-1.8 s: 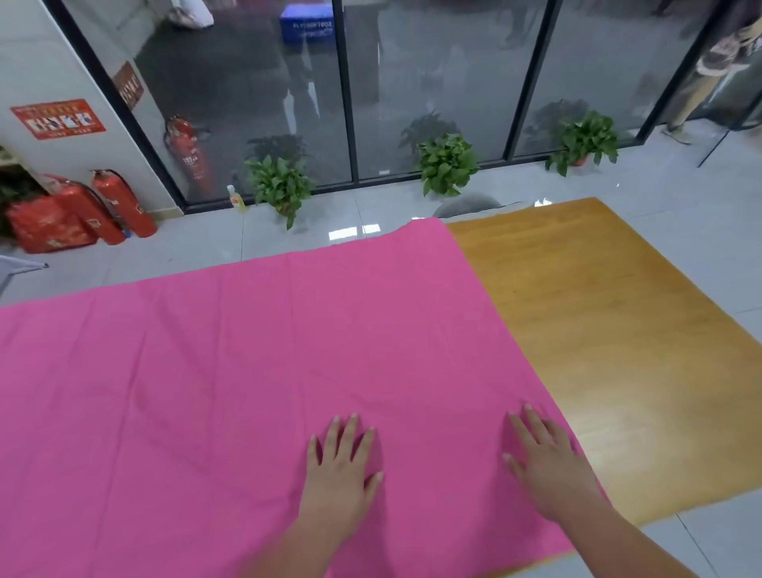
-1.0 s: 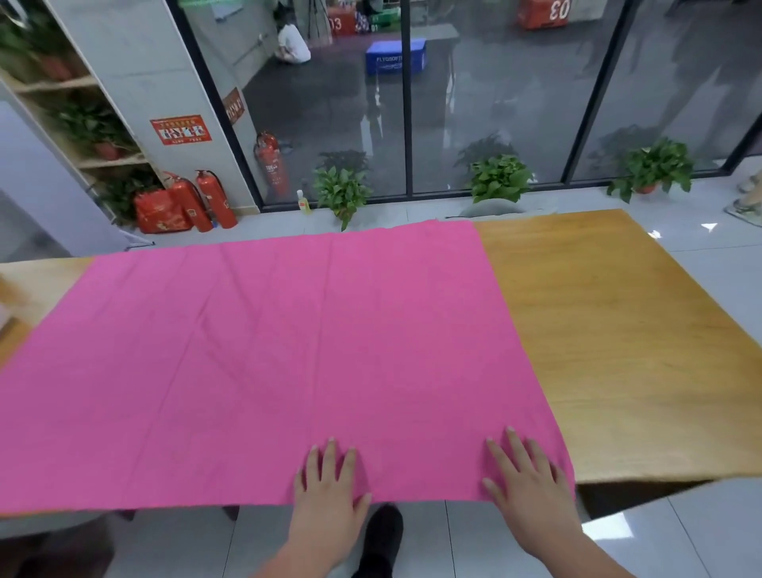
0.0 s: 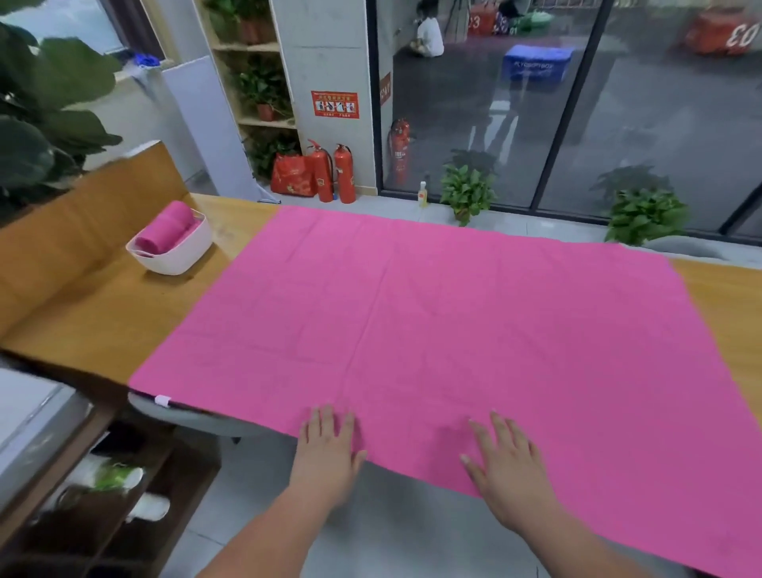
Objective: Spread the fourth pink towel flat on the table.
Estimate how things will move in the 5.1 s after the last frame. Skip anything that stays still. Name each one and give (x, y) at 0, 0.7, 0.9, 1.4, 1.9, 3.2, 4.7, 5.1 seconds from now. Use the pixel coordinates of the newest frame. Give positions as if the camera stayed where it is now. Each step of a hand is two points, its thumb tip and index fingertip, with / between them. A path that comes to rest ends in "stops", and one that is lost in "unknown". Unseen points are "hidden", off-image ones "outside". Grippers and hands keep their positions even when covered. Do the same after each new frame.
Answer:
large pink towel: (452, 340) (452, 340) (452, 340) (452, 340) (452, 340) (383, 349) (461, 347) (527, 372)
left hand: (362, 459)/(347, 424) (242, 408)/(226, 385) (224, 398)/(210, 375) (190, 380)/(175, 371) (211, 314)/(215, 293) (190, 293)/(203, 276) (269, 194)/(274, 186) (336, 169)/(336, 160)
right hand: (465, 452)/(474, 417) (316, 411)/(343, 384) (301, 391)/(322, 368) (276, 343)/(296, 345) (277, 321)/(299, 333) (172, 341)/(181, 309) (203, 247)/(240, 242) (281, 228)/(325, 219)

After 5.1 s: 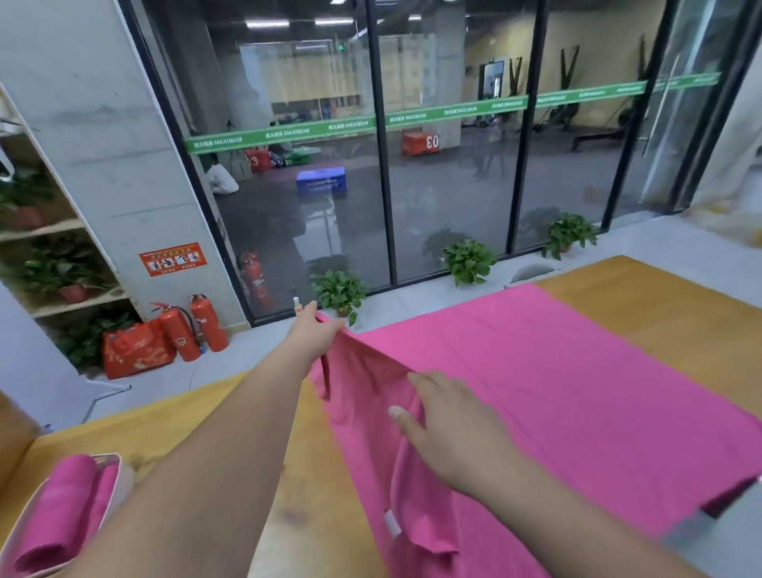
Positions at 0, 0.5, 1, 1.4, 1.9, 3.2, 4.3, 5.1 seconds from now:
large pink towel: (548, 411) (581, 383) (544, 394) (554, 391) (573, 378) (553, 392) (587, 387) (599, 380)
left hand: (342, 319)/(323, 311) (456, 282)/(426, 272) (539, 264)/(505, 253) (577, 280)/(541, 262) (602, 283)/(572, 265) (717, 512)/(685, 477) (699, 505)/(689, 508) (683, 502)/(674, 503)
right hand: (394, 402)/(410, 370) (558, 365)/(559, 334) (650, 334)/(645, 315) (686, 336)/(676, 324) (717, 326)/(700, 319) (760, 410)/(746, 401) outside outside

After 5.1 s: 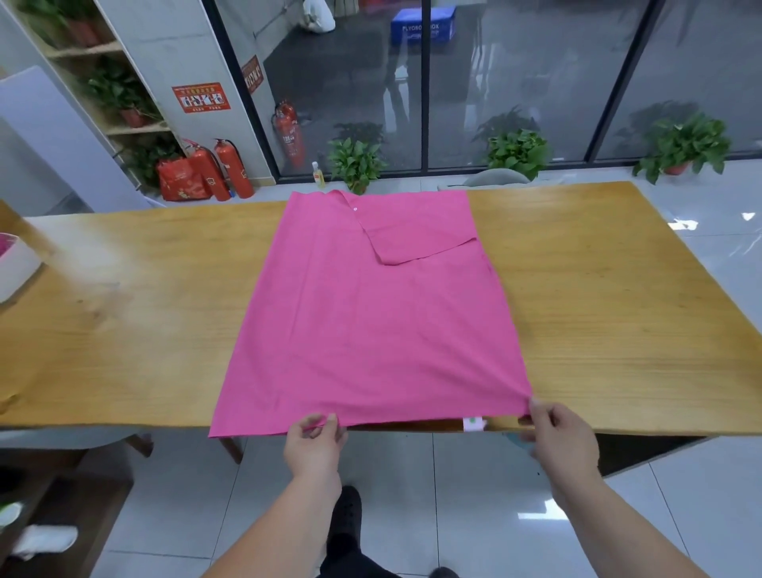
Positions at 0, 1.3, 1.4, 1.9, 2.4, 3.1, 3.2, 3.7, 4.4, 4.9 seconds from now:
large pink towel: (379, 304) (366, 310) (365, 312) (347, 311) (352, 312) (355, 316) (348, 312) (350, 317) (345, 319) (334, 320)
left hand: (335, 423)/(325, 420) (250, 443)/(245, 433) (236, 440)/(232, 431) (202, 398)/(198, 392) (211, 416)/(210, 411) (204, 402)/(202, 392) (199, 365)/(191, 358) (197, 424)/(205, 403) (194, 433)/(198, 412) (198, 356)/(203, 326)
right hand: (536, 398)/(526, 415) (447, 435)/(445, 428) (426, 436)/(423, 428) (383, 425)/(380, 413) (378, 425)/(373, 414) (379, 434)/(374, 418) (380, 431)/(377, 414) (376, 439)/(377, 417) (378, 439)/(380, 416) (385, 432)/(390, 407)

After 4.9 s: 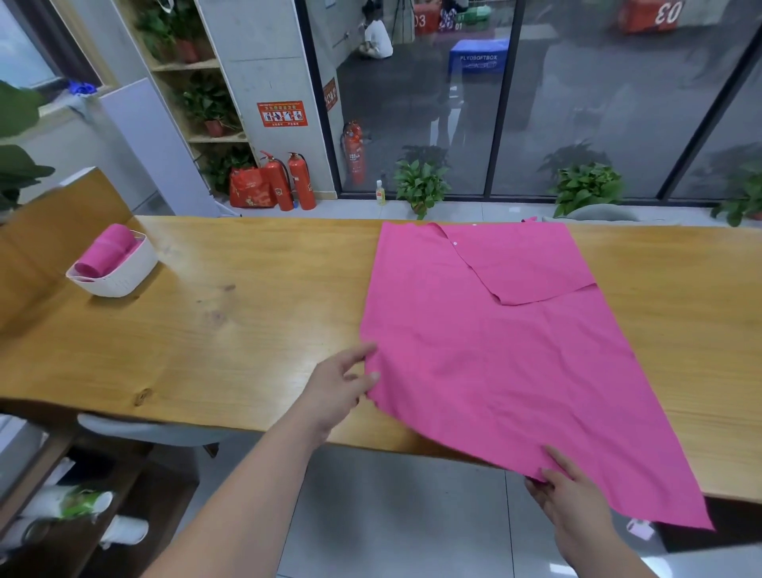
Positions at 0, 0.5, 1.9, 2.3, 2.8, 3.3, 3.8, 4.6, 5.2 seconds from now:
large pink towel: (500, 352) (490, 353) (464, 367) (462, 354) (470, 374) (478, 384) (484, 405) (487, 407) (475, 394)
left hand: (374, 376)/(375, 345) (332, 429)/(342, 403) (300, 491)/(310, 470) (323, 461)/(331, 427) (377, 424)/(366, 405) (412, 416)/(397, 379) (421, 432)/(406, 413) (441, 422)/(428, 392) (444, 385)/(435, 360)
right hand: (542, 476)/(542, 448) (525, 483)/(524, 452) (506, 524)/(506, 486) (536, 503)/(547, 474) (549, 448)/(559, 442) (547, 432)/(557, 400) (575, 444)/(578, 432) (569, 480)/(557, 455) (559, 416)/(567, 411)

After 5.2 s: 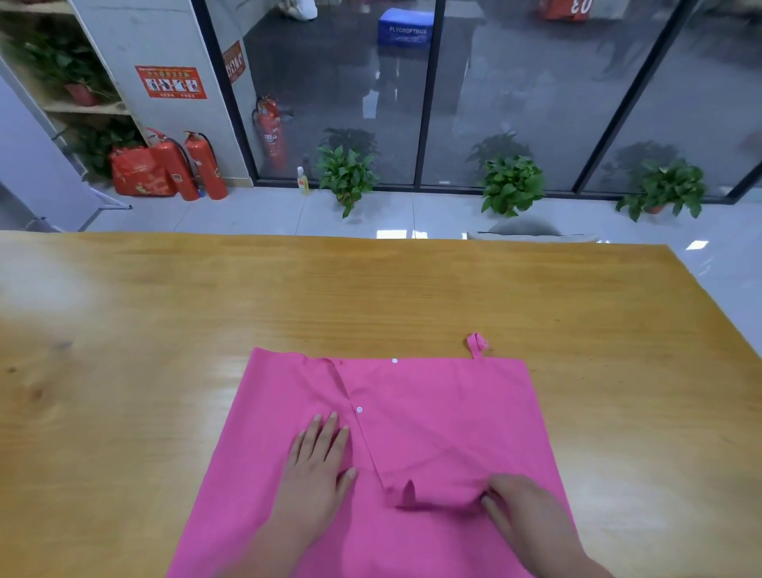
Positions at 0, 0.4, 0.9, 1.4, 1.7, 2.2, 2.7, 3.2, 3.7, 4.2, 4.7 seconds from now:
large pink towel: (387, 483) (389, 469) (395, 462) (394, 456) (393, 452) (391, 449) (390, 442) (400, 435) (403, 440) (395, 448) (395, 452)
left hand: (351, 470)/(342, 433) (356, 454)/(350, 419) (374, 428)/(364, 400) (387, 368)/(386, 361) (388, 363)/(386, 364) (393, 361)/(388, 353) (394, 361)/(389, 359) (397, 353)/(384, 358) (385, 352)/(377, 358) (368, 351)/(369, 355) (363, 352)/(362, 357)
right hand: (482, 507)/(490, 499) (544, 416)/(541, 422) (523, 382)/(518, 380) (521, 385)/(518, 383) (521, 385)/(517, 383) (519, 373)/(524, 372) (521, 373)/(526, 369) (536, 354)/(539, 363) (545, 351)/(543, 355) (510, 373)/(512, 383) (527, 346)/(532, 357)

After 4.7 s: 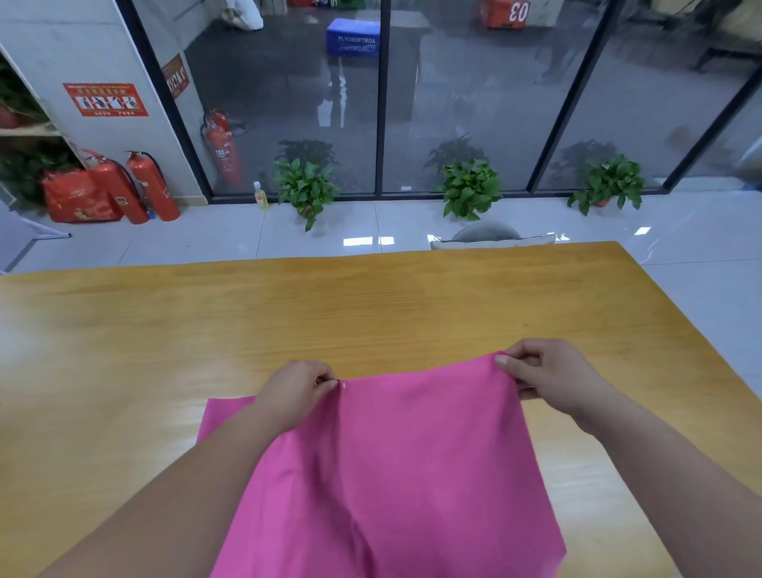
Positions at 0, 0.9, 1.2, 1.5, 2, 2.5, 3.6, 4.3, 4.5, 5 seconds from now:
large pink towel: (375, 489) (372, 485) (381, 493) (383, 497) (383, 497) (383, 494) (350, 489) (355, 504) (351, 505) (363, 512)
left hand: (333, 382)/(333, 387) (337, 411)/(345, 397) (379, 452)/(370, 413) (385, 464)/(369, 421) (320, 427)/(314, 397) (239, 414)/(243, 410) (205, 405)/(215, 381) (184, 424)/(176, 414) (201, 427)/(191, 427) (178, 443)/(185, 420)
right hand: (498, 365)/(505, 376) (499, 368)/(499, 374) (464, 404)/(468, 382) (456, 437)/(462, 399) (361, 452)/(367, 409) (361, 452)/(364, 407) (373, 442)/(367, 408) (377, 454)/(375, 415) (375, 452)/(373, 411) (369, 454)/(371, 415)

